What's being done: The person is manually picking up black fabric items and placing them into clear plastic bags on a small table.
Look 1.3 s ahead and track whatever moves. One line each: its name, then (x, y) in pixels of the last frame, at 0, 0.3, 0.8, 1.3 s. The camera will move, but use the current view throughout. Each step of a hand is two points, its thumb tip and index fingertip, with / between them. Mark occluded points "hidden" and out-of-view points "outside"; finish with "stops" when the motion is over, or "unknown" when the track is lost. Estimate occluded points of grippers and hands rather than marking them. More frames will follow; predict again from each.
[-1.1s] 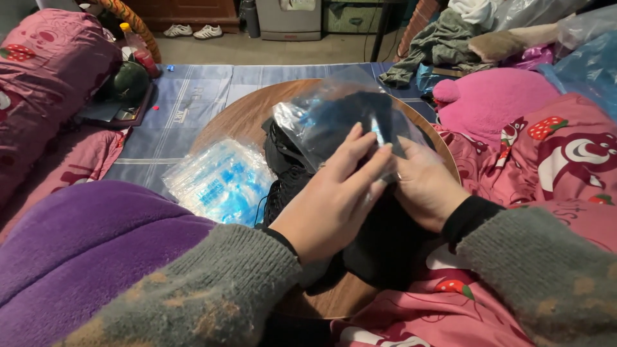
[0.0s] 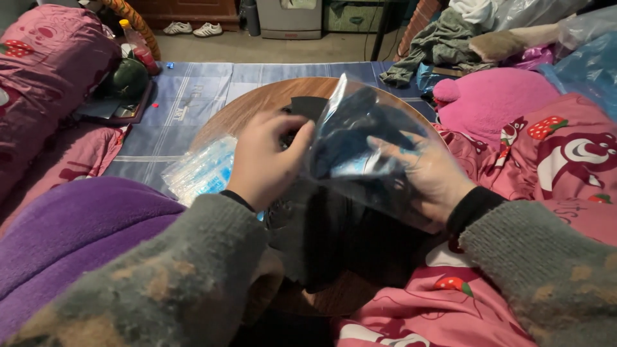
clear plastic bag: (371, 149) (364, 155) (371, 158) (361, 121)
black fabric mask: (362, 145) (358, 150) (359, 154) (352, 133)
left hand: (317, 127)/(317, 130) (322, 140)/(323, 155) (346, 150)/(343, 158) (347, 150)/(345, 146)
right hand: (365, 137)/(369, 134) (350, 154)/(355, 152) (377, 132)/(377, 129) (378, 148)/(356, 136)

